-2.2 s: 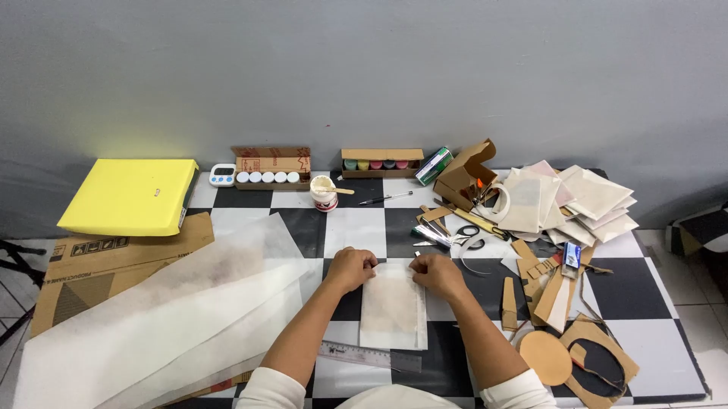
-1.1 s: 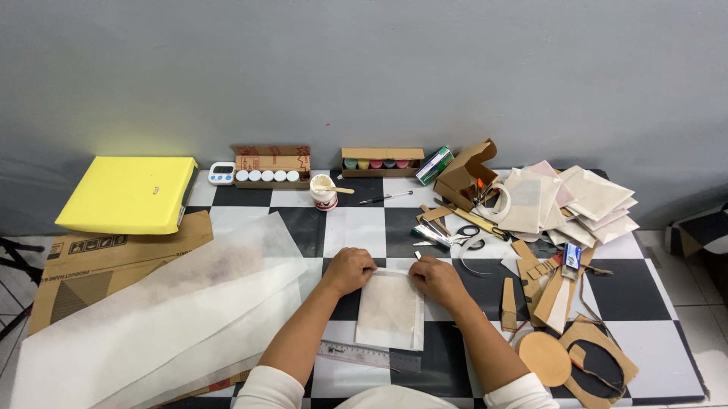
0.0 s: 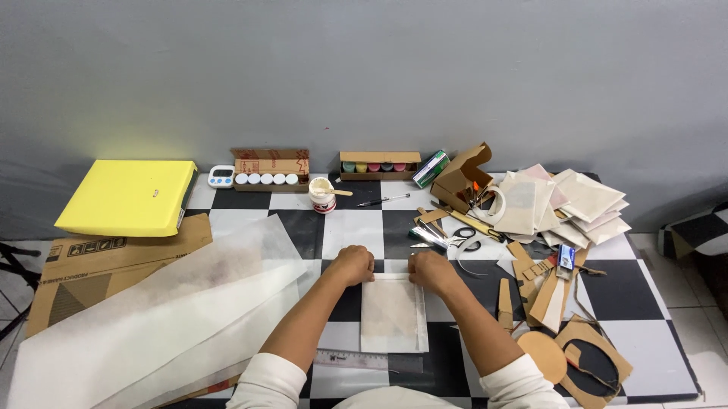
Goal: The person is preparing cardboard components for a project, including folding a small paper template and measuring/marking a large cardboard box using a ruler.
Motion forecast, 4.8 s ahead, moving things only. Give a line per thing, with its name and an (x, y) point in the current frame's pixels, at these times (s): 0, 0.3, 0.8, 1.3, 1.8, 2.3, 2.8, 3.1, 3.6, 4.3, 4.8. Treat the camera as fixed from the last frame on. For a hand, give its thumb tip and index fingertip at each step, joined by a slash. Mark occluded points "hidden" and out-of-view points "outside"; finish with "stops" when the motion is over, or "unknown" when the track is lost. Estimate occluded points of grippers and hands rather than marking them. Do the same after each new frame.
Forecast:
white folded paper pouch: (394, 314) (396, 319) (395, 326) (395, 325) (377, 279) (380, 280) (366, 287) (365, 288) (359, 281) (352, 273) (352, 273)
green and chrome stapler: (429, 237) (429, 237) (429, 237) (429, 237) (429, 237) (429, 237) (429, 237) (429, 237) (429, 237) (425, 230) (389, 257)
left hand: (371, 277)/(370, 272) (371, 284)/(370, 282) (379, 296)/(372, 300) (373, 298)/(367, 303) (357, 254)/(353, 262) (375, 269)/(357, 264) (389, 283)/(376, 252) (380, 277)/(370, 257) (385, 273)/(370, 260) (373, 286)/(371, 265) (375, 287)/(371, 266)
right hand: (414, 279)/(413, 273) (417, 283)/(415, 282) (415, 290)/(415, 296) (409, 291)/(414, 296) (395, 257)/(398, 259) (400, 263)/(395, 259) (395, 291)/(390, 279) (396, 286)/(386, 271) (397, 304)/(380, 288) (431, 241)/(429, 222) (400, 265)/(393, 256)

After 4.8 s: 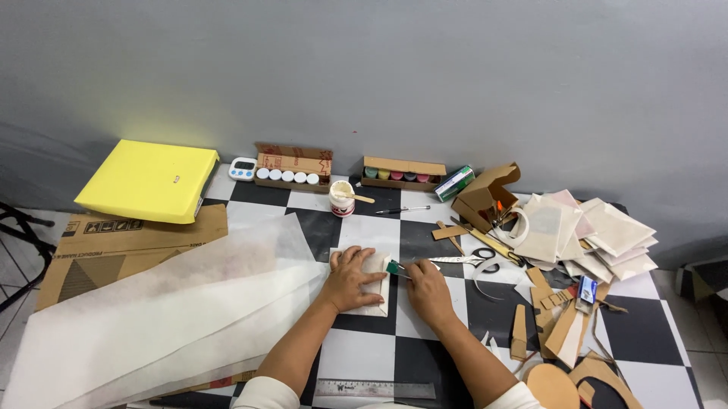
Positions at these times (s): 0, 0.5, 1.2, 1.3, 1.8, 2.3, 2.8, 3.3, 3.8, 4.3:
green and chrome stapler: (403, 270) (403, 279) (405, 278) (406, 273) (406, 279) (397, 285) stops
right hand: (414, 280)/(407, 270) (408, 291)/(401, 279) (410, 287)/(407, 278) (415, 281)/(412, 275) (409, 295)/(406, 270) (397, 291)/(388, 279) (393, 286)/(386, 274) (392, 286)/(386, 275) (390, 287)/(386, 277) (388, 288)/(389, 284)

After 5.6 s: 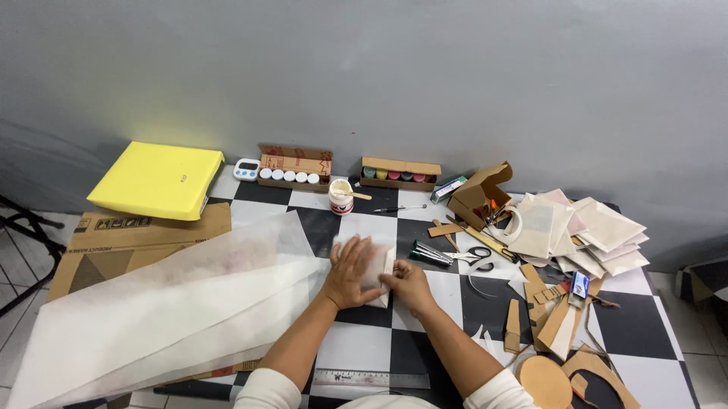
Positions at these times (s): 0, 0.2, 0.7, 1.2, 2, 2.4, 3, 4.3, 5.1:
white folded paper pouch: (366, 274) (391, 233) (379, 251) (373, 278) (372, 284) (369, 285) (368, 287) (378, 285) (378, 285)
left hand: (386, 291)/(376, 247) (365, 252)/(342, 228) (351, 240)/(353, 233) (356, 261)/(345, 246) (367, 273)/(364, 256) (364, 271)/(348, 252) (365, 281)/(357, 265) (379, 274)/(387, 258) (380, 274)/(386, 260)
right hand: (377, 275)/(382, 268) (399, 255)/(403, 253) (416, 260)/(420, 247) (389, 284)/(381, 278) (375, 258)/(372, 238) (376, 263)/(373, 250) (372, 268)/(361, 247) (400, 248)/(393, 243) (394, 256)/(390, 256)

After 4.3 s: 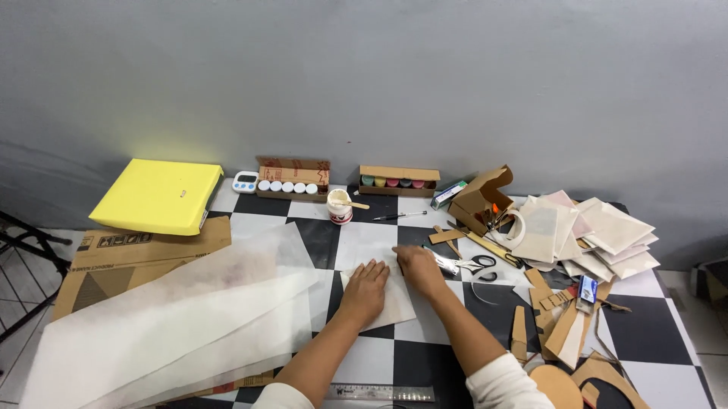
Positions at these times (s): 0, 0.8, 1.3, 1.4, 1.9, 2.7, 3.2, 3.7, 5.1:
white folded paper pouch: (380, 295) (380, 295) (381, 296) (381, 297) (379, 297) (373, 284) (372, 282) (374, 284) (388, 305)
left hand: (380, 284)/(389, 267) (381, 284)/(388, 269) (381, 285)/(389, 266) (381, 284)/(389, 268) (399, 306)/(390, 269) (399, 303)/(387, 258) (396, 301)/(386, 259) (398, 302)/(385, 258) (369, 277)/(368, 276)
right hand: (401, 257)/(394, 252) (395, 265)/(392, 266) (400, 272)/(393, 275) (405, 268)/(398, 272) (416, 279)/(407, 274) (404, 300)/(407, 300) (402, 298)/(405, 297) (404, 288)/(406, 283) (418, 288)/(420, 282)

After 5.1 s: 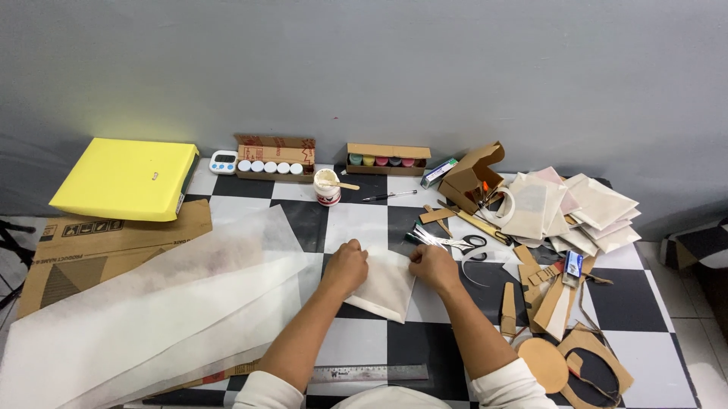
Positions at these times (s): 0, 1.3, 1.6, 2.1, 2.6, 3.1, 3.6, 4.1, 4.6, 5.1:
white folded paper pouch: (381, 285) (384, 290) (385, 289) (385, 290) (386, 290) (385, 290) (386, 291) (386, 294) stops
left hand: (362, 258)/(361, 257) (364, 259)/(368, 258) (366, 260)/(366, 261) (365, 258)/(362, 265) (365, 271)/(360, 268) (369, 261)/(361, 266) (368, 266)/(358, 267) (368, 265)/(364, 262) (369, 264)/(363, 269) (371, 270)/(362, 275)

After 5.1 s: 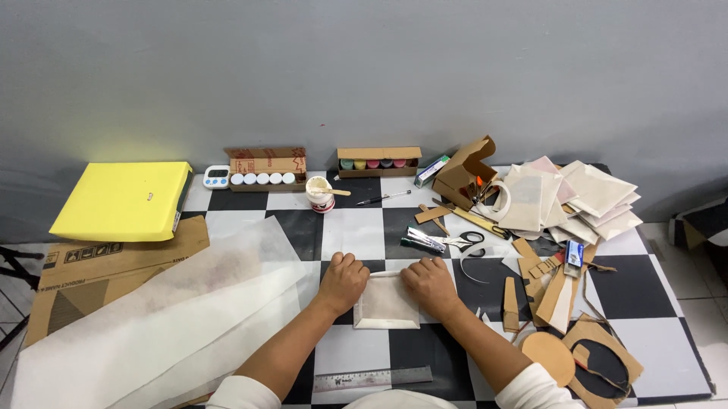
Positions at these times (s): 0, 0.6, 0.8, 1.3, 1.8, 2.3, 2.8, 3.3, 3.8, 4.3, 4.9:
white folded paper pouch: (387, 300) (385, 300) (386, 302) (386, 302) (385, 304) (372, 269) (364, 264) (364, 264) (371, 265) (362, 262) (363, 264)
green and chrome stapler: (422, 242) (422, 242) (422, 242) (422, 242) (422, 242) (422, 242) (422, 242) (422, 242) (422, 242) (418, 239) (405, 236)
left hand: (367, 273)/(359, 279) (368, 276)/(362, 284) (369, 284)/(363, 288) (356, 297)/(354, 291) (354, 301)/(368, 282) (371, 287)/(349, 254) (355, 265)/(347, 247) (366, 262)/(354, 246) (380, 267)/(373, 241) (389, 269)/(376, 241) (391, 290)/(378, 243)
right hand: (406, 274)/(407, 276) (404, 277)/(410, 280) (404, 282)/(408, 283) (414, 291)/(410, 284) (417, 298)/(405, 288) (396, 258)/(385, 249) (377, 253)/(367, 226) (358, 282)/(364, 244) (377, 275)/(374, 245) (423, 244)/(422, 231) (414, 241)/(412, 233)

